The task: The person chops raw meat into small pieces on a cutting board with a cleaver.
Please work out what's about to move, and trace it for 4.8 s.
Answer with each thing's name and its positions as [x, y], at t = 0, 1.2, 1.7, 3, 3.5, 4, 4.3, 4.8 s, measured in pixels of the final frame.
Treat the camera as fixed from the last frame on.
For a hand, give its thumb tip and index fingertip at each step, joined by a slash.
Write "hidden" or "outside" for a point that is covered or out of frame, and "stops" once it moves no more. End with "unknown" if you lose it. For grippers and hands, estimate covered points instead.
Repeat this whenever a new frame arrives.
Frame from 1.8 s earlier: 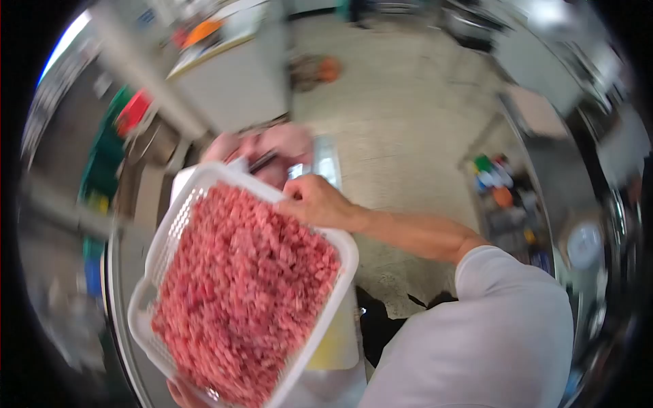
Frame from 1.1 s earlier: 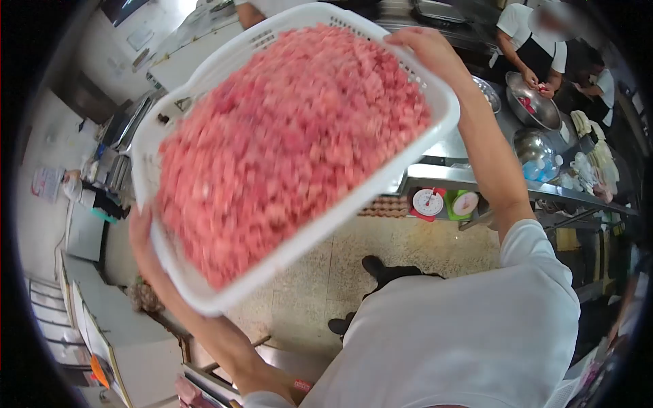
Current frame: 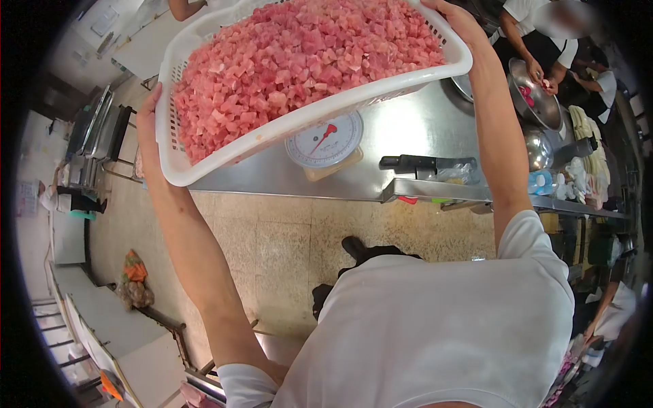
white plastic basket of diced meat: [309, 73] [241, 183] [260, 402] outside stops
cleaver with light wooden handle: hidden [237, 384] hidden [255, 363] [270, 371] [289, 383] [288, 377] [296, 385]
small piece of raw meat: hidden outside hidden [298, 388] [292, 372] stops
left hand: [164, 84]/[187, 78] [185, 244]/[182, 235] outside [302, 395]/[309, 394] [298, 377]/[297, 381] stops
right hand: outside/[416, 7] [322, 57]/[300, 36] [196, 372]/[201, 369] [243, 331]/[234, 341] [261, 354]/[261, 345] [281, 369]/[278, 360] [283, 365]/[279, 356] [287, 371]/[285, 365]

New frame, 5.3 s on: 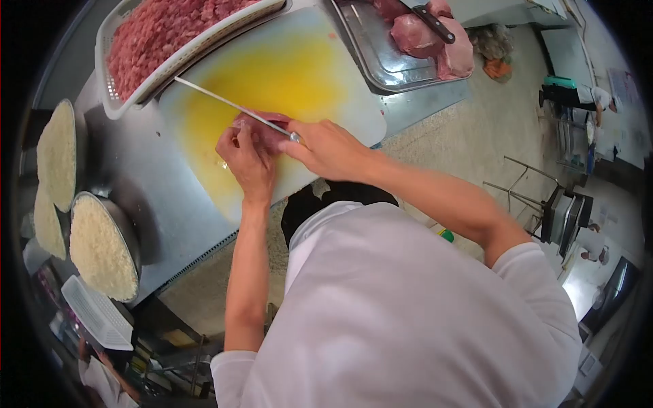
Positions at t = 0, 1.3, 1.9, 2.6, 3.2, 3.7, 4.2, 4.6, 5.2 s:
cleaver with light wooden handle: [243, 110] [237, 122] [226, 123] [243, 140] [248, 146] [265, 107] [316, 79] [353, 70] [363, 70]
small piece of raw meat: [262, 133] [258, 132] [253, 135] [268, 127] [268, 127] [268, 127] [268, 127] [251, 115] [224, 141]
strip of raw meat: hidden [325, 123] [325, 123] [325, 123] [325, 123] [325, 123] [325, 123] [325, 123] [274, 118]
left hand: [257, 138]/[251, 123] [241, 139]/[239, 126] [240, 140]/[238, 125] [237, 148]/[239, 130] [238, 145]/[240, 131] [227, 141]/[224, 138] [216, 138]/[223, 117] [294, 122]/[283, 103] [263, 124]/[261, 115]
right hand: [290, 152]/[293, 137] [274, 160]/[288, 152] [264, 161]/[277, 154] [276, 186]/[289, 179] [287, 192]/[300, 181] [302, 132]/[311, 146] [354, 120]/[352, 130] [378, 119]/[379, 115] [385, 116]/[386, 113]

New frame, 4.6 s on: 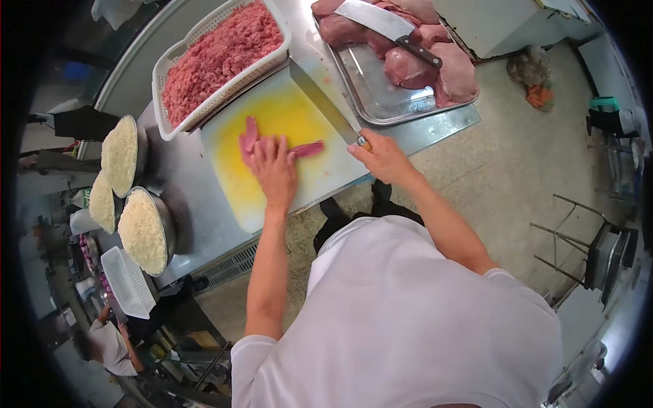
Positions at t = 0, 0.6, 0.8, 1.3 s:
cleaver with light wooden handle: [329, 109] [337, 109] [335, 107] [325, 140]
small piece of raw meat: [260, 148] [234, 166] [227, 164] [227, 164]
strip of raw meat: [307, 150] [272, 151] [266, 149] [303, 143]
left hand: [292, 155]/[283, 140] [270, 155]/[268, 149] [262, 141]/[259, 141] [294, 138]/[287, 134]
right hand: [350, 150]/[360, 147] [358, 147]/[367, 144] [354, 148]/[359, 146] [359, 171]/[374, 177]

